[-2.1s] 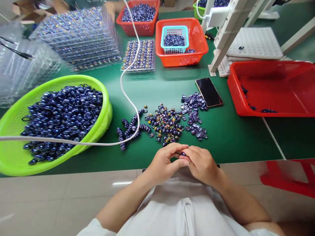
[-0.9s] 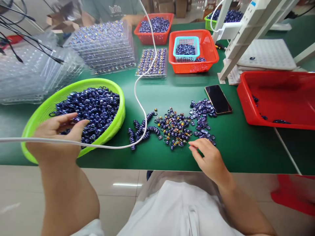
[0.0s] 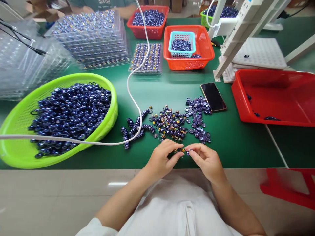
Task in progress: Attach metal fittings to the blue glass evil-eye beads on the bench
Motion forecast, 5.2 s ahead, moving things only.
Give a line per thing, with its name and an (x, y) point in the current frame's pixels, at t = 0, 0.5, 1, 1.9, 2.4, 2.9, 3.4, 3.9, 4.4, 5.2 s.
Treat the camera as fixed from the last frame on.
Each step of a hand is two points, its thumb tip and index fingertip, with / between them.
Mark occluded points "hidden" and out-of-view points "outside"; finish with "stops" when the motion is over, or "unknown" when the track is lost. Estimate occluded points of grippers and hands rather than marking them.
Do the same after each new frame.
left hand: (182, 153)/(185, 148) (185, 153)/(189, 148) (187, 156)/(188, 156) (177, 157)/(182, 150) (156, 139)/(158, 137) (176, 146)/(176, 147) (182, 144)/(182, 139) (183, 152)/(186, 147) (184, 154)/(190, 148) (181, 149)/(181, 145)
right hand: (190, 151)/(188, 151) (192, 151)/(190, 151) (189, 159)/(184, 154) (189, 157)/(186, 158) (191, 157)/(191, 160) (186, 158)/(185, 160) (184, 159)/(181, 160) (190, 150)/(191, 154) (188, 150)/(189, 152) (189, 151)/(187, 149)

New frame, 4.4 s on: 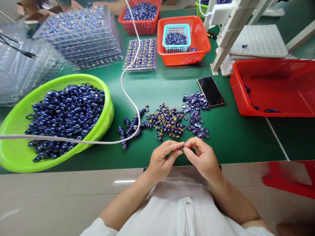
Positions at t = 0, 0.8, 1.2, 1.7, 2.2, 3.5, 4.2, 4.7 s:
blue bead with gold fitting: (182, 149) (180, 150) (178, 150) (182, 147) (183, 149) (185, 156) stops
left hand: (181, 151)/(187, 145) (178, 146)/(178, 143) (178, 147)/(179, 145) (183, 148)/(184, 142) (184, 152)/(186, 146) (184, 152)/(186, 146) (182, 153)/(186, 149) (183, 153)/(186, 149)
right hand: (185, 148)/(186, 150) (187, 148)/(184, 146) (185, 154)/(181, 152) (187, 149)/(185, 150) (185, 148)/(189, 151) (190, 155)/(186, 152) (190, 153)/(185, 151) (189, 151)/(186, 151)

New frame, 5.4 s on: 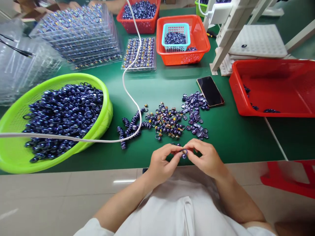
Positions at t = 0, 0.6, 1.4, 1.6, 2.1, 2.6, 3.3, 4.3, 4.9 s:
blue bead with gold fitting: (184, 155) (178, 150) (175, 148) (174, 149) (179, 152) (183, 151) (183, 157) (180, 155) (182, 158)
left hand: (181, 153)/(183, 151) (177, 148)/(179, 146) (177, 146)/(176, 144) (177, 147)/(176, 144) (180, 150)/(179, 145) (181, 154)/(185, 147) (179, 157)/(186, 153) (180, 151)/(179, 152) (189, 170)/(190, 152)
right hand: (187, 150)/(184, 152) (193, 131)/(191, 131) (184, 148)/(183, 144) (184, 153)/(183, 152) (184, 153)/(184, 150) (186, 149)/(186, 146) (183, 155)/(180, 152) (184, 152)/(182, 146) (183, 162)/(180, 161)

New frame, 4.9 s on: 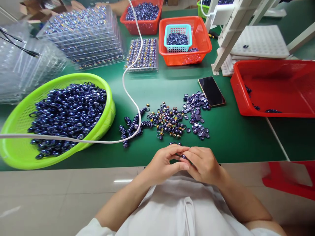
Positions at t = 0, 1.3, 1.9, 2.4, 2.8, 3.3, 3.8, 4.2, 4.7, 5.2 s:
blue bead with gold fitting: hidden (180, 147) (183, 145) (185, 144) (182, 146) (183, 156) hidden hidden hidden hidden
left hand: (190, 168)/(191, 150) (86, 117)/(56, 102) (170, 147)/(173, 142) (188, 151)/(185, 148) (185, 151)/(183, 148) (185, 158)/(185, 156) (185, 159)/(187, 159) (188, 166)/(185, 163) (151, 137)/(152, 132) (150, 128)/(153, 122)
right hand: (184, 160)/(182, 159) (188, 147)/(183, 143) (186, 143)/(184, 146) (190, 147)/(190, 148) (188, 151)/(188, 144) (188, 157)/(183, 153) (187, 161)/(183, 157) (187, 165)/(184, 166) (193, 156)/(191, 158) (188, 156)/(186, 158)

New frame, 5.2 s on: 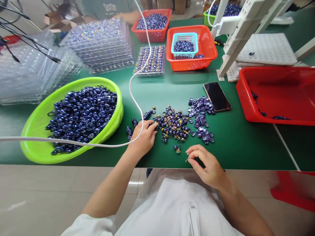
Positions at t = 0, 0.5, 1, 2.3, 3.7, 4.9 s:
curved stack of blue rings: (152, 123) hidden hidden (151, 139) stops
left hand: (155, 131)/(159, 125) (153, 144)/(160, 140) (154, 142)/(161, 140) (187, 152)/(190, 146) (184, 149)/(185, 146) (188, 155)/(193, 149)
right hand: (192, 159)/(191, 161) (190, 157)/(189, 159) (191, 158)/(189, 161) (197, 152)/(197, 153) (188, 148)/(187, 148) (193, 152)/(193, 154)

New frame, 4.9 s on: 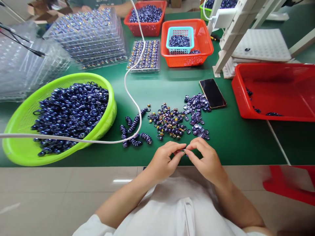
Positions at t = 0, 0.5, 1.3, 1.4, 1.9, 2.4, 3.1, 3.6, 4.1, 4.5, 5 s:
blue bead with gold fitting: (184, 151) (180, 155) (187, 156) (187, 157) (185, 156) (185, 155) (186, 155) (184, 155) (185, 154) (183, 151) (175, 144)
left hand: (183, 153)/(189, 147) (182, 149)/(183, 149) (185, 151)/(184, 148) (184, 151)/(184, 149) (183, 153)/(185, 150) (182, 153)/(185, 149) (183, 152)/(186, 149) (182, 152)/(185, 150) (183, 153)/(186, 151) (181, 150)/(182, 148) (176, 142)/(177, 139)
right hand: (188, 150)/(188, 152) (190, 154)/(182, 151) (190, 156)/(187, 154) (190, 156)/(187, 155) (190, 156)/(186, 155) (190, 155)/(186, 154) (189, 154)/(184, 153) (189, 151)/(186, 151) (188, 150)/(185, 151) (193, 138)/(188, 136) (189, 143)/(184, 142)

